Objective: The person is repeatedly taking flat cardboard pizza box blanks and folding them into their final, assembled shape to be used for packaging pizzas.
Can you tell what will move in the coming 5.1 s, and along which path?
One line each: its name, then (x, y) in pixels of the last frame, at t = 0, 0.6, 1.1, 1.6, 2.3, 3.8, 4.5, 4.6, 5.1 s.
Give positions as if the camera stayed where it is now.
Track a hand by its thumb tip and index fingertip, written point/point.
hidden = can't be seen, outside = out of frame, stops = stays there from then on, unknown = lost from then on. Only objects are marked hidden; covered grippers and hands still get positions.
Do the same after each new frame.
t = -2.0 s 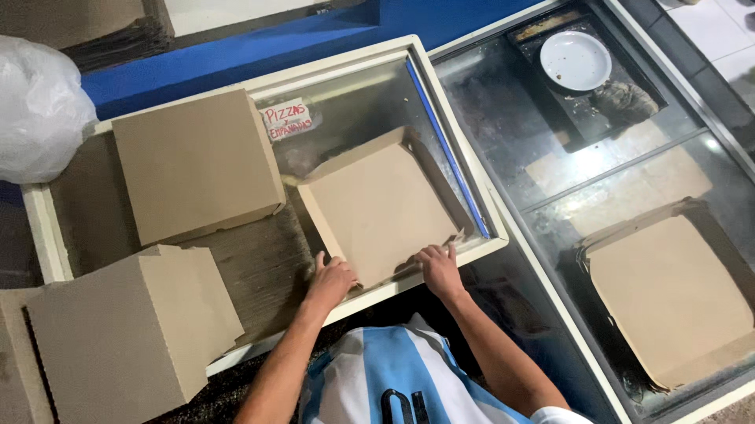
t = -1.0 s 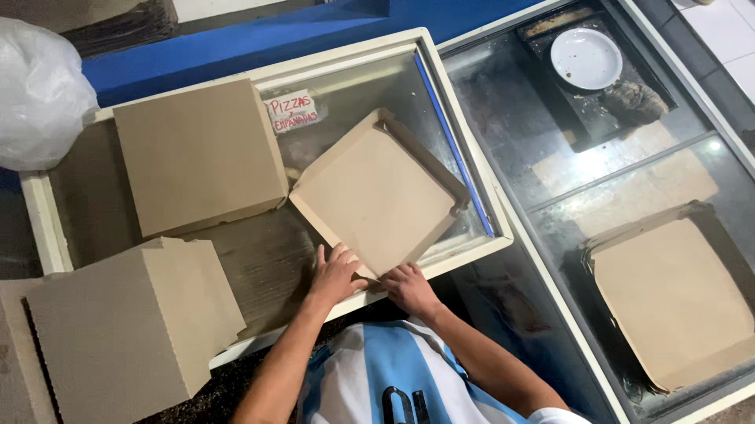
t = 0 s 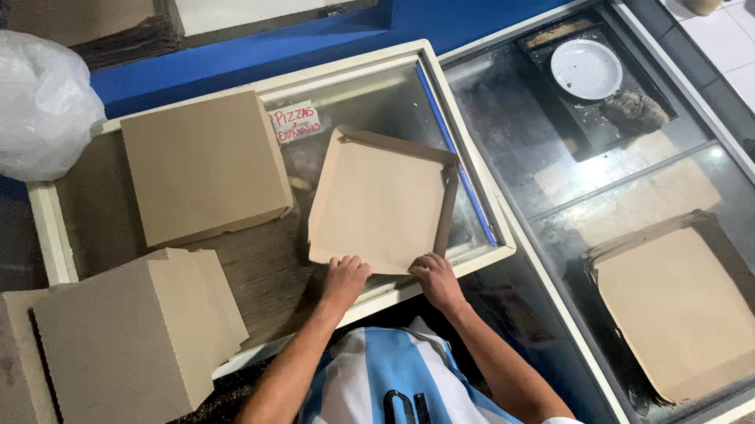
brown cardboard pizza box tray: (382, 204) (384, 209) (413, 218) (570, 261) (683, 319) (659, 286) stops
left hand: (370, 271)/(364, 274) (321, 255)/(306, 239) (328, 261)/(324, 240) (476, 254)/(468, 240) (607, 274)/(610, 251) (551, 282)/(553, 269) (373, 353)/(372, 343) (359, 342)/(358, 334) (275, 246)/(274, 248)
right hand: (415, 277)/(410, 272) (440, 262)/(461, 244) (474, 281)/(474, 270) (596, 354)/(604, 351) (665, 397)/(701, 392) (650, 337)/(653, 348) (427, 330)/(446, 337) (409, 320)/(428, 328) (312, 214)/(319, 209)

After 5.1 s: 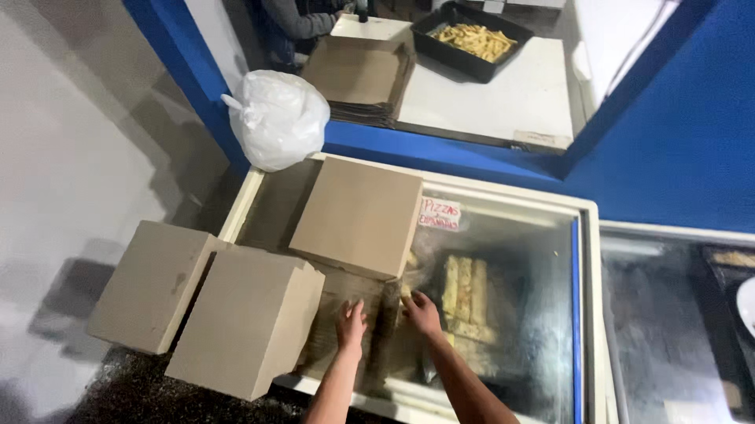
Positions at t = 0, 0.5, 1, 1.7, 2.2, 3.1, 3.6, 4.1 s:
brown cardboard pizza box lid with vent hole: (357, 218) (358, 220) (357, 218) (408, 206) (521, 275) (465, 351) (490, 334) (483, 335)
left hand: (360, 301)/(358, 302) (358, 259)/(354, 266) (370, 254)/(362, 263) (432, 277)/(423, 290) (487, 358)/(473, 346) (413, 396)/(422, 376) (453, 408)/(453, 403) (454, 423)/(444, 420)
right hand: (404, 295)/(411, 292) (396, 268)/(397, 277) (410, 260)/(411, 267) (446, 288)/(447, 292) (464, 340)/(454, 329) outside (525, 415)/(521, 419) outside/(474, 419)

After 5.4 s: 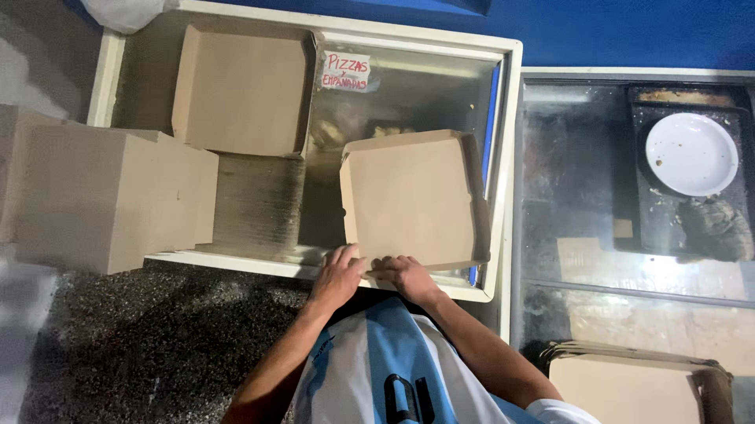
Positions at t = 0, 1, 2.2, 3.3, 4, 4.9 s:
brown cardboard pizza box lid with vent hole: (413, 201) (382, 187) (397, 181) (397, 174) (399, 177) (402, 178)
left hand: (358, 272)/(361, 261) (369, 269)/(370, 266) (399, 275)/(393, 275) (358, 265)/(365, 262) (395, 258)/(398, 250) (417, 273)/(406, 273)
right hand: (383, 278)/(380, 278) (385, 267)/(389, 268) (412, 267)/(411, 263) (417, 249)/(414, 239) (415, 260)/(411, 254) (424, 257)/(425, 252)

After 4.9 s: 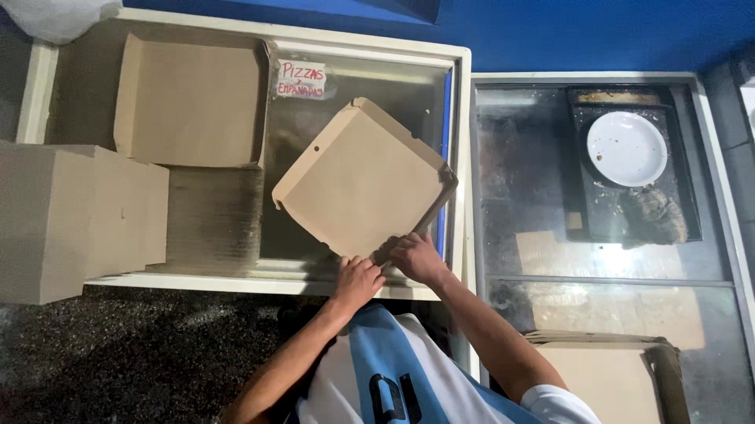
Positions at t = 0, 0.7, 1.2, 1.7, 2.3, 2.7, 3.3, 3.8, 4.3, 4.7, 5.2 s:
brown cardboard pizza box lid with vent hole: (365, 184) (364, 177) (386, 178) (371, 184) (370, 185) (371, 191) (375, 226) (475, 319) outside outside outside
left hand: (385, 277)/(375, 278) (373, 279)/(365, 261) (354, 258)/(350, 240) (345, 262)/(347, 258) (339, 261)/(332, 263) (312, 242)/(299, 233) (293, 255)/(286, 249) (376, 289)/(378, 275) (533, 362)/(535, 351) (539, 359)/(538, 346) (532, 344)/(535, 331)
right hand: (391, 261)/(392, 255) (391, 250)/(393, 246) (381, 253)/(382, 252) (372, 259)/(370, 260) (417, 254)/(411, 247) (421, 236)/(433, 221) (429, 290)/(428, 294) (480, 415)/(480, 408) outside outside outside

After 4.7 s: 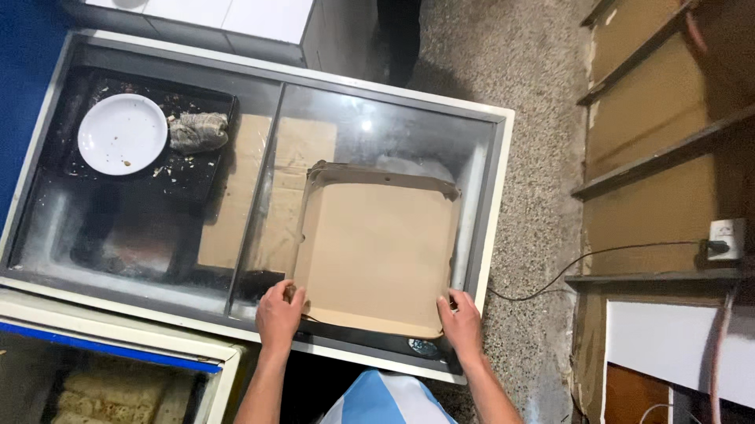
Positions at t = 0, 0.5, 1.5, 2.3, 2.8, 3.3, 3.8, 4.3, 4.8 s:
brown cardboard pizza box lid with vent hole: (377, 253) (374, 258) (340, 225) stops
left hand: (299, 291)/(292, 284) (292, 286)/(283, 278) outside outside outside outside outside outside outside
right hand: (441, 299)/(446, 293) (424, 307)/(437, 277) outside outside outside outside outside outside/(183, 418) (181, 423)/(185, 409)

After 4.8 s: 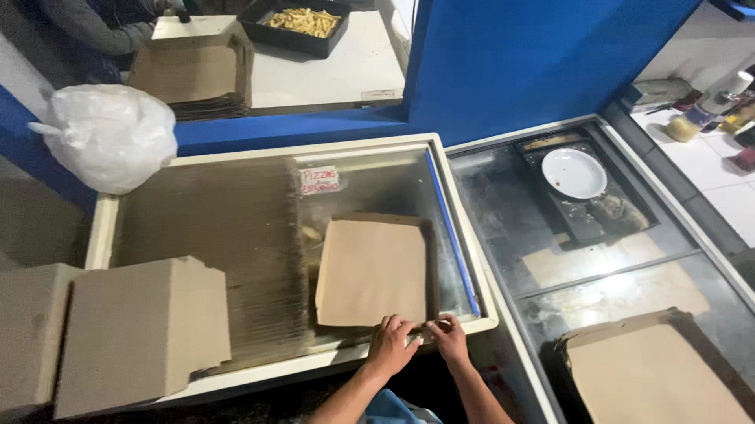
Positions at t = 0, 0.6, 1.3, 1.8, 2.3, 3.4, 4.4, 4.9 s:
brown cardboard pizza box tray: (376, 272) (372, 281) (379, 279) (385, 267) (392, 262) (382, 256) (377, 253) (387, 259)
left hand: (417, 340)/(415, 327) (425, 321)/(424, 327) (409, 343)/(400, 333) (385, 341)/(382, 342) (377, 344)/(370, 349) (395, 330)/(389, 334) (368, 320)/(365, 321) (410, 332)/(404, 330)
right hand: (428, 322)/(437, 319) (432, 327)/(431, 322) (450, 322)/(447, 318) (433, 313)/(430, 304) (409, 316)/(408, 316) (410, 334)/(409, 324) (446, 303)/(439, 299) (419, 315)/(418, 316)

